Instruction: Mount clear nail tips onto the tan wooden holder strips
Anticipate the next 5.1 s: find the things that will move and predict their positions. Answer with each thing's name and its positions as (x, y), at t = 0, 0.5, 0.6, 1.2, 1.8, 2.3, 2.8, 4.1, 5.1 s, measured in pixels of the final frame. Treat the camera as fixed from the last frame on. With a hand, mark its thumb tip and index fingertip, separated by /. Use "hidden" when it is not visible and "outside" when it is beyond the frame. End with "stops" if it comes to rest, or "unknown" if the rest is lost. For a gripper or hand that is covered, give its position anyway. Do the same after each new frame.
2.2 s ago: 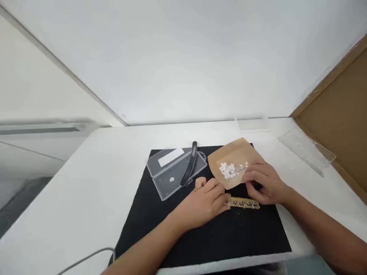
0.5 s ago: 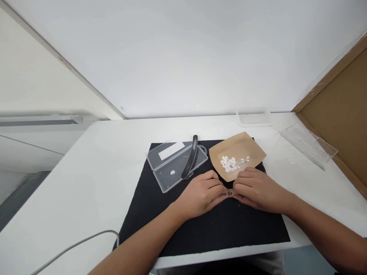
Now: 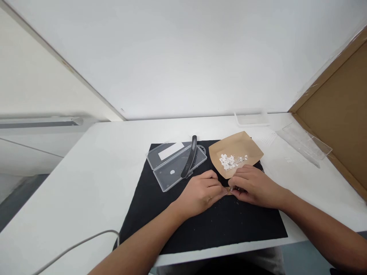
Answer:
right hand: (234, 188)/(233, 191) (235, 189)/(231, 190) (236, 189)/(231, 191) (236, 189)/(230, 191) (241, 190)/(244, 191) (241, 187)/(245, 190) (240, 187)/(242, 192) (235, 188)/(237, 190) (234, 192)/(240, 187)

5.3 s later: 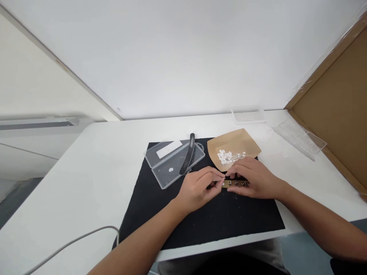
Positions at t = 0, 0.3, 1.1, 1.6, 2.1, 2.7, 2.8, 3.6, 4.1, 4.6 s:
small metal nail stand: (224, 178) (227, 176) (228, 170) (238, 155) (240, 154) (240, 153) (239, 153) (241, 153) (240, 154) (234, 171)
left hand: (222, 180)/(222, 182) (225, 178)/(226, 179) (217, 172)/(217, 173) (214, 166)/(216, 170) (209, 164)/(209, 168) (220, 175)/(212, 182) (223, 178)/(213, 185) (219, 161)/(223, 159) (228, 151)/(224, 153) (229, 169)/(226, 165)
right hand: (229, 190)/(230, 179) (225, 182)/(230, 181) (228, 171)/(229, 172) (239, 155)/(241, 156) (240, 153)/(242, 155) (240, 153)/(241, 155) (240, 153)/(241, 155) (243, 153)/(244, 154) (240, 154)/(244, 155) (235, 171)/(238, 172)

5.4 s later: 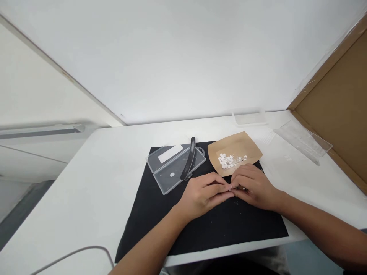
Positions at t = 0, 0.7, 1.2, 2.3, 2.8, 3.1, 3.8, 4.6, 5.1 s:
small metal nail stand: (231, 188) (229, 187) (222, 190) stops
left hand: (232, 194)/(232, 189) (226, 196)/(221, 188) (224, 193)/(219, 188) (226, 193)/(221, 187) (224, 194)/(222, 187) (224, 194)/(222, 187) (226, 193)/(222, 187) (225, 194)/(222, 188) (228, 196)/(229, 184)
right hand: (230, 187)/(235, 190) (228, 186)/(233, 187) (224, 188)/(226, 192) (229, 193)/(228, 188) (242, 195)/(246, 189) (241, 192)/(245, 189) (238, 188)/(240, 190) (240, 189)/(241, 192) (237, 193)/(240, 194)

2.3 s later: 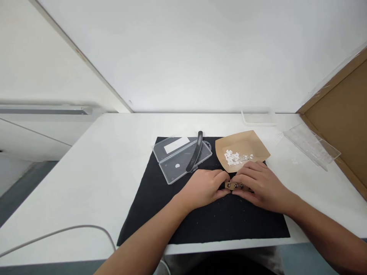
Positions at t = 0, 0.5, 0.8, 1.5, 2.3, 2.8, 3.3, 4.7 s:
tan wooden holder strip: (238, 186) (242, 186) (242, 186) (243, 186) (243, 186) (250, 187) stops
small metal nail stand: (242, 186) (242, 186) (242, 186) (241, 185) (242, 185) (242, 185) (244, 196) (243, 199)
left hand: (230, 189)/(225, 182) (228, 189)/(226, 182) (228, 189)/(226, 183) (230, 189)/(227, 183) (230, 190)/(227, 183) (235, 191)/(237, 179) (243, 203)/(252, 203) (244, 201)/(242, 201)
right hand: (234, 189)/(233, 184) (247, 192)/(251, 187) (246, 189)/(250, 187) (243, 185)/(245, 187) (245, 186)/(246, 189) (244, 189)/(246, 190) (243, 200)/(247, 204) (244, 202)/(245, 203)

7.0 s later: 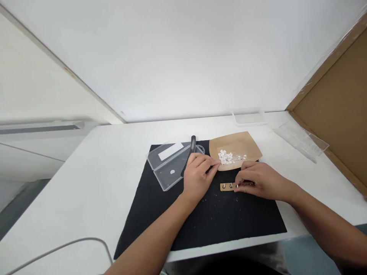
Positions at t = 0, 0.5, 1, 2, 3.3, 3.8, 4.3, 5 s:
small metal nail stand: hidden hidden hidden hidden (243, 183) (241, 182) (239, 185) (241, 202)
left hand: (219, 162)/(219, 164) (220, 161)/(222, 161) (232, 193)/(228, 181) (229, 191)/(226, 186) (229, 192)/(225, 186) (229, 191)/(225, 185) (234, 195)/(233, 178) (236, 202)/(241, 199)
right hand: (236, 189)/(239, 187) (236, 187)/(239, 186) (238, 186)/(240, 188) (241, 187)/(239, 188) (247, 184)/(247, 185) (242, 182)/(242, 185) (241, 188)/(235, 173) (239, 204)/(241, 190)

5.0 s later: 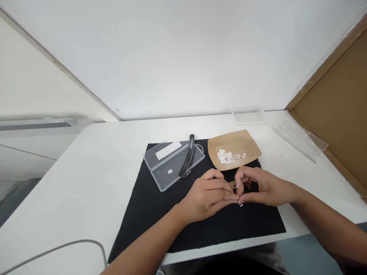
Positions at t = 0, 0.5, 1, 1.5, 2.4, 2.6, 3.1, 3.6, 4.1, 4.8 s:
small metal nail stand: (240, 203) (238, 200) (236, 193) (235, 182) (241, 183) (240, 182) (240, 182) (240, 183) (240, 182) hidden
left hand: (235, 203)/(241, 199) (236, 200)/(239, 200) (234, 191)/(235, 194) (227, 184)/(232, 184) (221, 164)/(222, 165) (219, 161)/(222, 159) (218, 163)/(221, 163) (235, 196)/(230, 181) (231, 190)/(227, 184) (230, 189)/(225, 184)
right hand: (239, 205)/(241, 190) (240, 204)/(234, 190) (237, 196)/(231, 192) (238, 181)/(237, 181) (243, 183)/(243, 186) (241, 183)/(241, 187) (242, 181)/(242, 184) (240, 180)/(241, 184) (240, 184)/(243, 186) (237, 178)/(240, 180)

